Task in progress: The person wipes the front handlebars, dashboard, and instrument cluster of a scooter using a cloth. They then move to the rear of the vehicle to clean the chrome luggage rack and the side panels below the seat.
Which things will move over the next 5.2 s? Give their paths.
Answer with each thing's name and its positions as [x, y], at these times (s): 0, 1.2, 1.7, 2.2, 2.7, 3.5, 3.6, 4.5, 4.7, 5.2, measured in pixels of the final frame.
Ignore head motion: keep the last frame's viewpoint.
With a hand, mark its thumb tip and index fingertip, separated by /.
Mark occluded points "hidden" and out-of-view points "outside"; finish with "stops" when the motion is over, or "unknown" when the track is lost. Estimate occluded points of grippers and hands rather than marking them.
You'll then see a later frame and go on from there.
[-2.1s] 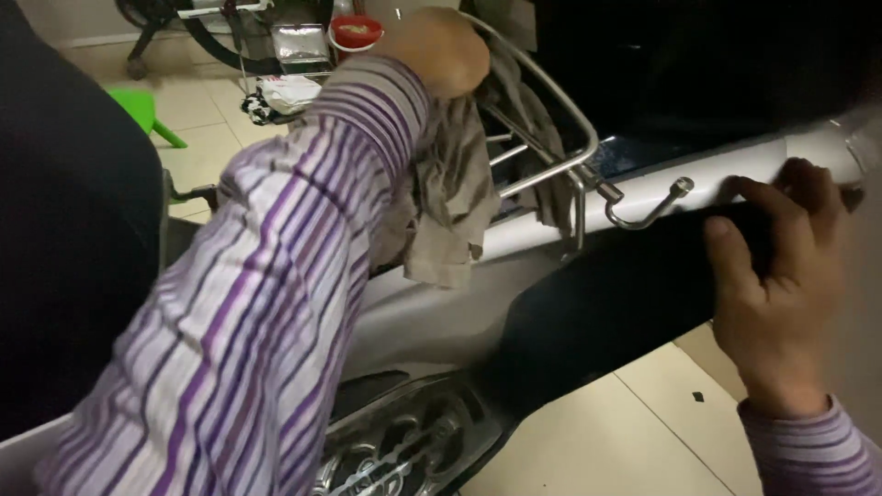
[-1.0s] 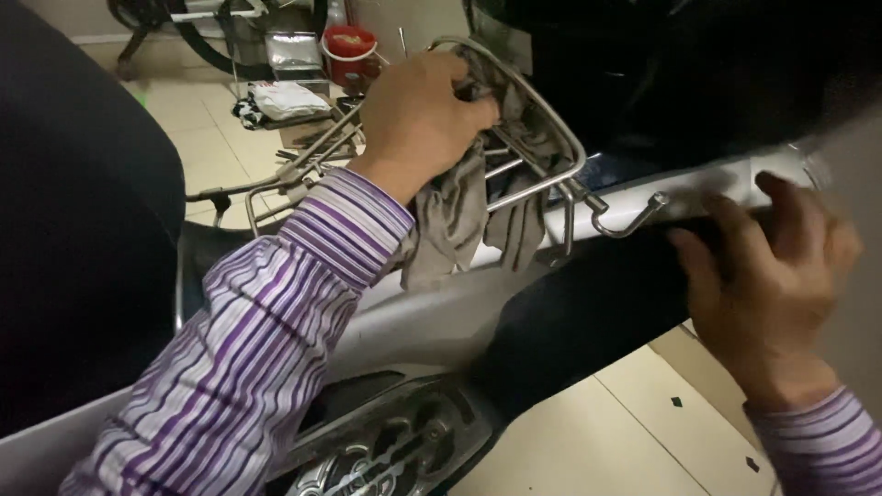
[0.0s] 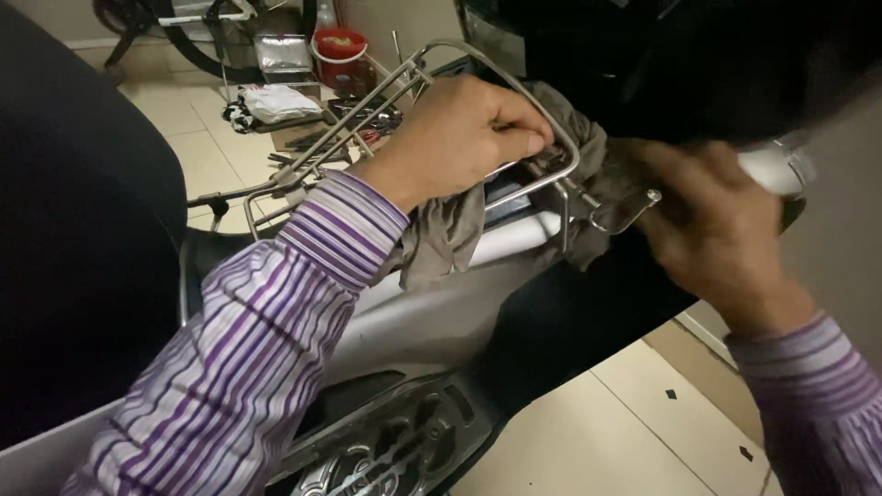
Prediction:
grey-brown wiping cloth: [599, 179] [733, 353] [672, 369] [604, 202] [466, 129] [445, 104] [456, 106] [366, 80] [387, 85] [399, 85]
olive-grey rag: [438, 240] [433, 239] outside hidden hidden hidden hidden hidden hidden hidden
left hand: [544, 139]/[551, 144] [475, 87]/[476, 51] [427, 422]/[437, 412] [417, 412]/[391, 367] [400, 286]/[350, 264] [342, 285]/[340, 249] [344, 281]/[345, 251] [334, 280]/[340, 250] stops
right hand: [637, 191]/[635, 146] [810, 360]/[792, 311] [715, 356]/[708, 315] [650, 215]/[673, 173] [467, 92]/[480, 90] [447, 86]/[442, 54] [444, 84]/[448, 57] [365, 167]/[351, 98] [375, 152]/[364, 111] [358, 100]/[379, 56]

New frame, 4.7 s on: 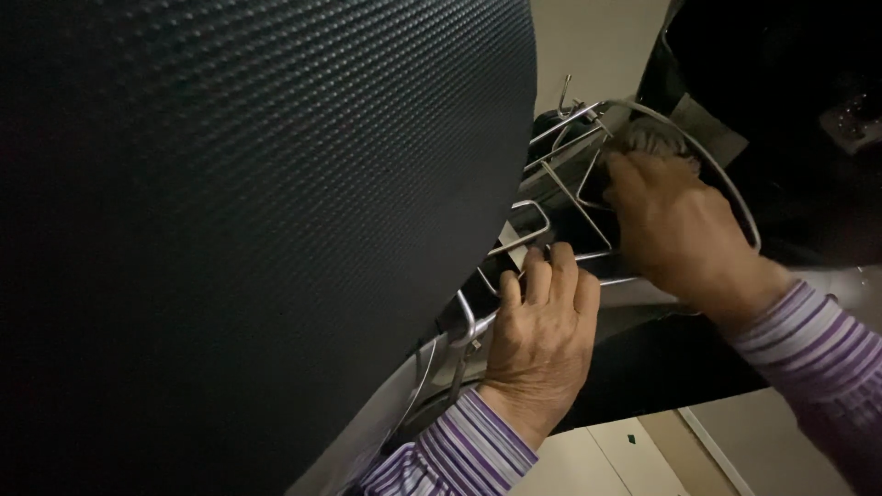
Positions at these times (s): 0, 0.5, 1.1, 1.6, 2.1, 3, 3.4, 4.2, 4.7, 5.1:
grey-brown wiping cloth: [650, 149] [627, 143] [642, 138] [621, 127] [619, 123] [689, 174] [733, 443] [677, 383] [602, 353] [567, 297]
left hand: [574, 298]/[572, 272] [576, 298]/[571, 277] [577, 292]/[572, 274] [576, 289]/[574, 273] [570, 291]/[570, 272] [570, 305]/[571, 277] [578, 312]/[577, 278] [687, 366]/[639, 330] [645, 203]/[640, 189] [555, 222]/[549, 219]
right hand: [608, 197]/[606, 159] [590, 145]/[608, 110] [578, 171]/[593, 154] [576, 145]/[613, 131] [563, 140]/[606, 131] [768, 251]/[757, 237] [813, 417]/[828, 401] [723, 412]/[733, 348] [648, 330]/[639, 345] [575, 301]/[571, 291]

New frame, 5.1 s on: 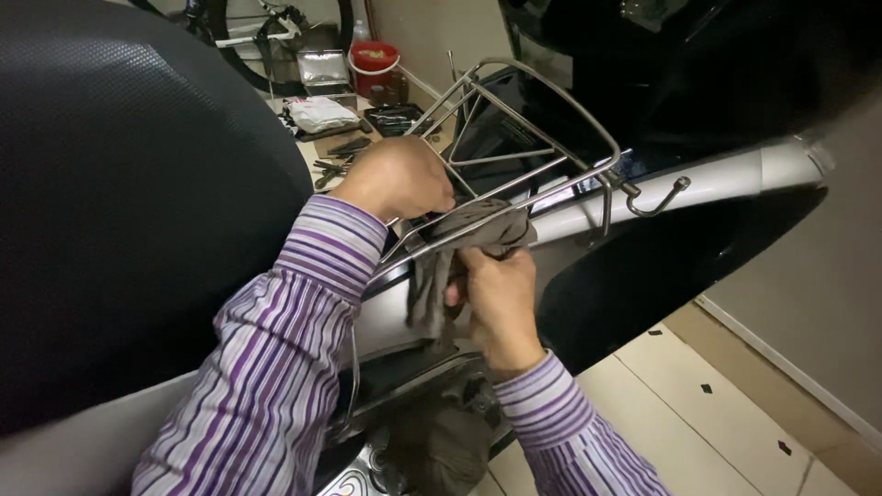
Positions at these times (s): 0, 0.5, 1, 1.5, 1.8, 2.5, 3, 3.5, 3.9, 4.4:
grey-brown wiping cloth: [466, 248] [461, 254] [434, 209] [467, 203] [472, 204] [472, 199] [496, 180] [535, 204] [557, 184] [549, 182]
left hand: [440, 185]/[443, 184] [418, 155]/[404, 143] [395, 134]/[376, 122] [451, 170]/[444, 173] [435, 175]/[424, 172] [428, 144]/[419, 153] [460, 101]/[442, 114] [505, 100]/[451, 108] [527, 164]/[469, 128] [508, 176]/[477, 112]
right hand: [460, 249]/[459, 242] [512, 240]/[513, 238] [472, 264]/[482, 210] [523, 231]/[517, 216] [541, 250]/[530, 230] [526, 258]/[519, 231] [558, 231]/[532, 205] [492, 264]/[524, 212] [501, 242]/[533, 192] [497, 235]/[517, 189]

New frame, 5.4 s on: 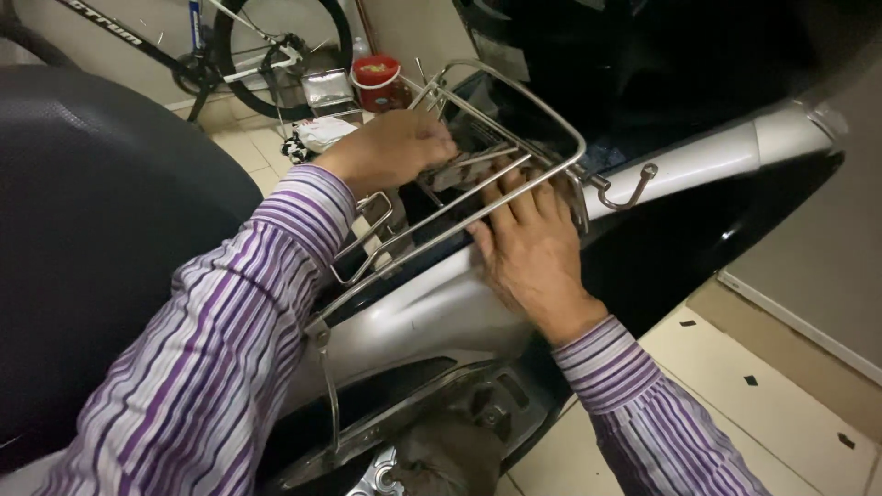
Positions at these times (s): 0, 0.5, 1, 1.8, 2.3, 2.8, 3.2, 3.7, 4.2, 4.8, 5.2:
grey-brown wiping cloth: [489, 168] [509, 176] [511, 177] [515, 173] [493, 202] [506, 197] [496, 194] [486, 176] stops
left hand: [457, 153]/[450, 157] [435, 107]/[430, 107] [464, 153]/[472, 157] [469, 146]/[478, 146] [495, 135]/[450, 139] [475, 149]/[463, 166] [482, 139]/[462, 158] [445, 118]/[440, 121] [433, 139]/[441, 125] [478, 125]/[447, 88] [467, 122]/[447, 92]
right hand: [463, 221]/[482, 180] [474, 232]/[488, 185] [495, 240]/[496, 204] [477, 223]/[485, 187] [474, 285]/[468, 243] [475, 273]/[484, 221] [445, 278]/[456, 226] [453, 264]/[466, 215] stops

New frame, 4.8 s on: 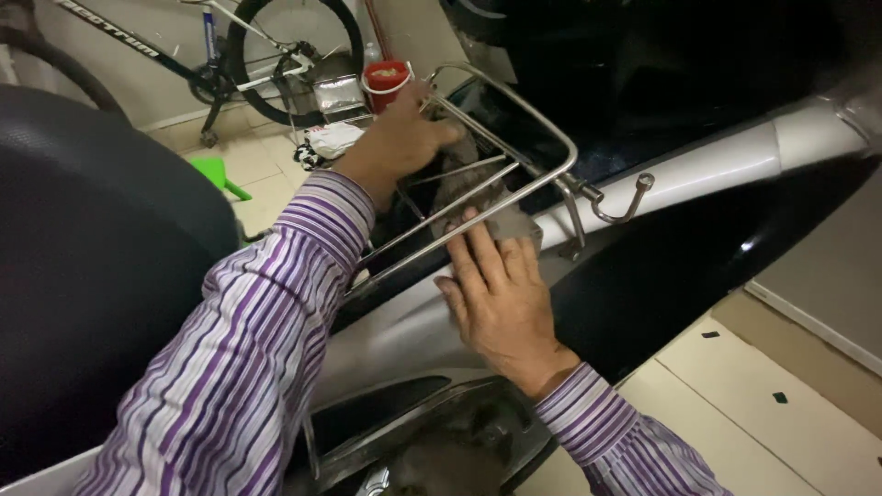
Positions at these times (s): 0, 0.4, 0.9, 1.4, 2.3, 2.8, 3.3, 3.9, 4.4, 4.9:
grey-brown wiping cloth: [477, 190] [476, 187] [443, 222] [457, 232] [354, 357] [366, 319] [342, 326] [362, 338] [339, 345] [344, 344]
left hand: [462, 130]/[434, 91] [451, 127]/[433, 96] [435, 149]/[420, 121] [398, 109]/[388, 129] [375, 153]/[308, 163] [308, 249]/[299, 224] [394, 149]/[363, 157] [396, 142]/[373, 164] [374, 179]/[340, 157] [264, 182]/[298, 202]
right hand: [435, 277]/[452, 234] [437, 277]/[449, 232] [412, 319]/[415, 268] [417, 302]/[427, 258] [374, 428]/[345, 411] [349, 354]/[353, 280] [343, 352]/[344, 345] [368, 392]/[377, 334] [355, 365]/[333, 336] [343, 377]/[344, 311]

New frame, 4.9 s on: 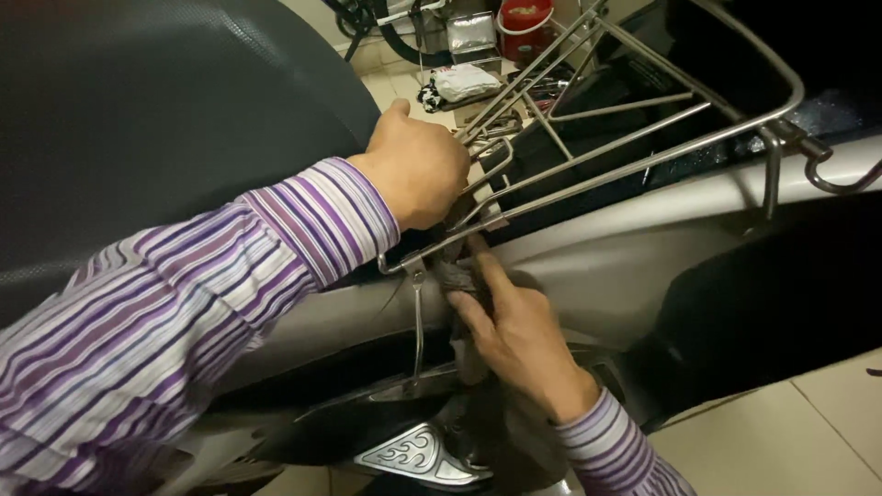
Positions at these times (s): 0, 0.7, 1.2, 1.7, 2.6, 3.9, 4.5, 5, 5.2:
grey-brown wiping cloth: [458, 269] [440, 272] [435, 291] [464, 306] [437, 274] [490, 259] [536, 228] [484, 251] [576, 227]
left hand: [407, 104]/[436, 126] [456, 191]/[444, 193] [421, 180]/[407, 193] [418, 226]/[400, 234] [434, 203]/[419, 208] [447, 224]/[430, 232] [434, 282]/[432, 250] [424, 281]/[423, 266] [422, 272]/[419, 267]
right hand: [457, 295]/[467, 235] [432, 280]/[452, 221] [431, 304]/[419, 247] [474, 301]/[478, 273] [467, 317]/[470, 301] [484, 293]/[527, 257] [568, 254]/[569, 226] [499, 280]/[506, 255] [618, 233]/[634, 200]

